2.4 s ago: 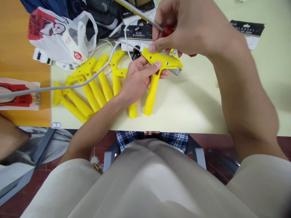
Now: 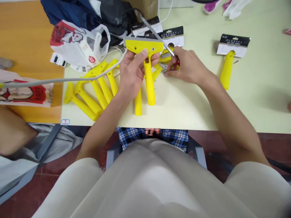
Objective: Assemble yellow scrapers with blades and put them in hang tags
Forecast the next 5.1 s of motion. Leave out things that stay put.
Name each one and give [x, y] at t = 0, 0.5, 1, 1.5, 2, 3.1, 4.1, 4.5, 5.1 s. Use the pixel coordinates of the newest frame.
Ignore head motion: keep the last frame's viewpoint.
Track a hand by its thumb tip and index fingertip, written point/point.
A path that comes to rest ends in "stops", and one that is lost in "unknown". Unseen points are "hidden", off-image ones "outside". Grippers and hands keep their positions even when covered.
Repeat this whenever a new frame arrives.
yellow scraper with blade: [147, 62] [155, 70] [157, 72] [155, 71] [150, 66] [152, 69] stops
red-handled screwdriver: [174, 56] [176, 59] [180, 60] [183, 58] [174, 58] [175, 59] [175, 58] [181, 57] [177, 59]
left hand: [148, 51]/[146, 44] [156, 59]/[160, 58] [160, 60]/[162, 61] [159, 60]/[161, 60] [152, 55]/[153, 54] [157, 59]/[157, 58] stops
right hand: [167, 75]/[173, 65] [166, 73]/[175, 65] [170, 71]/[177, 64] [176, 69]/[180, 63] [165, 74]/[173, 65] [167, 72]/[170, 63] [166, 70]/[171, 61] [173, 71]/[179, 61] [169, 70]/[174, 61]

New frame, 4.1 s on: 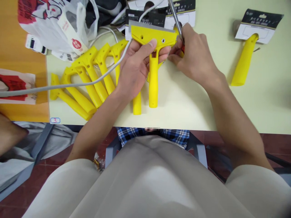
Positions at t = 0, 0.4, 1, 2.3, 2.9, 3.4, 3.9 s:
yellow scraper with blade: [154, 56] [154, 55] [154, 57] [162, 70] [162, 71] [161, 70] [159, 65]
red-handled screwdriver: [183, 44] [192, 41] [185, 44] [172, 6] [172, 11] [171, 14] [170, 15]
left hand: [160, 41]/[161, 41] [161, 40]/[162, 38] [161, 41]/[160, 40] [167, 56]/[168, 54] [168, 58]/[167, 55] [167, 56]/[167, 55] [161, 52]/[164, 57]
right hand: [171, 59]/[177, 47] [179, 61]/[187, 47] [174, 60]/[181, 48] [165, 43]/[175, 18] [168, 45]/[172, 29] [169, 44]/[173, 25] [168, 45]/[173, 27]

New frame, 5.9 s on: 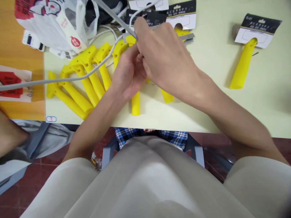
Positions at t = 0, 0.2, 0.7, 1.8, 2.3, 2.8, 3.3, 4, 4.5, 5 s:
yellow scraper with blade: [156, 64] [156, 63] [154, 56] [156, 59] [159, 60] [166, 68] [167, 71] [167, 70] [168, 70] [166, 68]
red-handled screwdriver: [138, 38] [138, 40] [137, 34] [136, 38] [167, 22] [184, 15] [179, 18] [179, 17] [184, 15] [193, 3]
left hand: [147, 43]/[152, 46] [145, 42]/[150, 44] [142, 39]/[141, 47] [145, 42]/[145, 44] [152, 46]/[155, 47] [169, 54]/[173, 53] [170, 60]/[173, 52] [172, 58]/[171, 50] [172, 59]/[174, 50] [170, 56]/[173, 51]
right hand: [153, 51]/[137, 41] [151, 50]/[133, 41] [152, 38]/[130, 24] [151, 42]/[129, 32] [161, 45]/[159, 35] [181, 46]/[189, 29] [175, 45]/[182, 32] [166, 52]/[179, 31] [169, 51]/[184, 29] [173, 38]/[194, 17]

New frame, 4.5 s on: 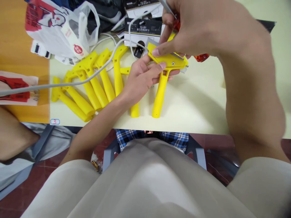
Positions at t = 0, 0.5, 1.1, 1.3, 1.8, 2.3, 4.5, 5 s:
yellow scraper with blade: [165, 73] [163, 71] [163, 74] [163, 73] [164, 75] [163, 74] [168, 43] [172, 64]
red-handled screwdriver: [176, 22] [184, 11] [182, 12] [182, 14] [183, 19] [180, 20] [244, 1] outside
small silver nut: hidden [153, 52] [155, 57] [155, 57] [156, 59] [155, 60] hidden hidden
left hand: [168, 62]/[169, 54] [166, 59]/[168, 55] [168, 65]/[166, 61] [169, 65]/[167, 61] [173, 65]/[165, 55] [168, 66]/[169, 59] [176, 31]/[166, 26] [177, 58]/[168, 54]
right hand: [164, 55]/[178, 34] [167, 43]/[186, 23] [169, 47]/[184, 21] [172, 45]/[186, 22] [175, 47]/[185, 31] [173, 46]/[183, 29] outside/[211, 10] [186, 42]/[200, 20]

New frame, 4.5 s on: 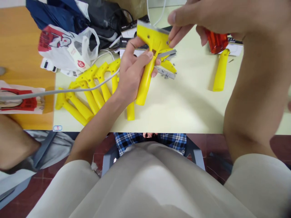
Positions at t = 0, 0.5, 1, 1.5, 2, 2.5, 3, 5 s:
yellow scraper with blade: [152, 58] [158, 72] [158, 73] [153, 67] [150, 66] [147, 63] [143, 65] [136, 62]
red-handled screwdriver: [207, 25] [178, 26] [179, 21] [196, 6] [179, 26] [180, 23] [171, 26] [155, 68]
left hand: [157, 49]/[148, 46] [161, 68]/[154, 65] [163, 68]/[152, 63] [154, 66]/[148, 58] [152, 62]/[145, 56] [148, 59]/[140, 52] [147, 50]/[134, 53] [134, 48]/[127, 56]
right hand: [175, 20]/[186, 31] [169, 55]/[176, 39] [166, 51]/[181, 31] [184, 44]/[188, 28] [172, 48]/[178, 35] [174, 49]/[179, 32] [164, 51]/[175, 32] [161, 62]/[172, 75]

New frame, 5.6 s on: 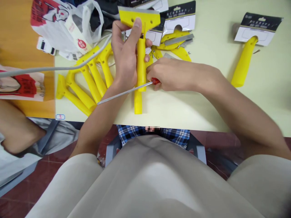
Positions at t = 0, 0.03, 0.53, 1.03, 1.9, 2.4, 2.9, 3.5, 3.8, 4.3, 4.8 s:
yellow scraper with blade: [141, 40] [141, 40] [142, 40] [142, 39] [143, 39] [147, 43] [155, 49] [157, 54] [157, 53] stops
red-handled screwdriver: [153, 82] [153, 82] [157, 77] [159, 79] [160, 80] [187, 26] [186, 10] [189, 9] [193, 8] [199, 7] [202, 6]
left hand: [138, 14]/[131, 32] [139, 14]/[131, 31] [139, 14]/[131, 32] [139, 17]/[132, 32] [138, 17]/[132, 32] [147, 24]/[141, 34] [160, 29]/[151, 39] [160, 36]/[154, 44] [163, 33]/[154, 44] [163, 30]/[154, 44] [163, 28]/[157, 40]
right hand: [158, 84]/[160, 83] [158, 85]/[161, 83] [161, 80]/[166, 79] [163, 82]/[170, 80] [166, 84]/[172, 82] [178, 54]/[188, 47] [177, 26]/[180, 29] [174, 40]/[194, 28] unknown

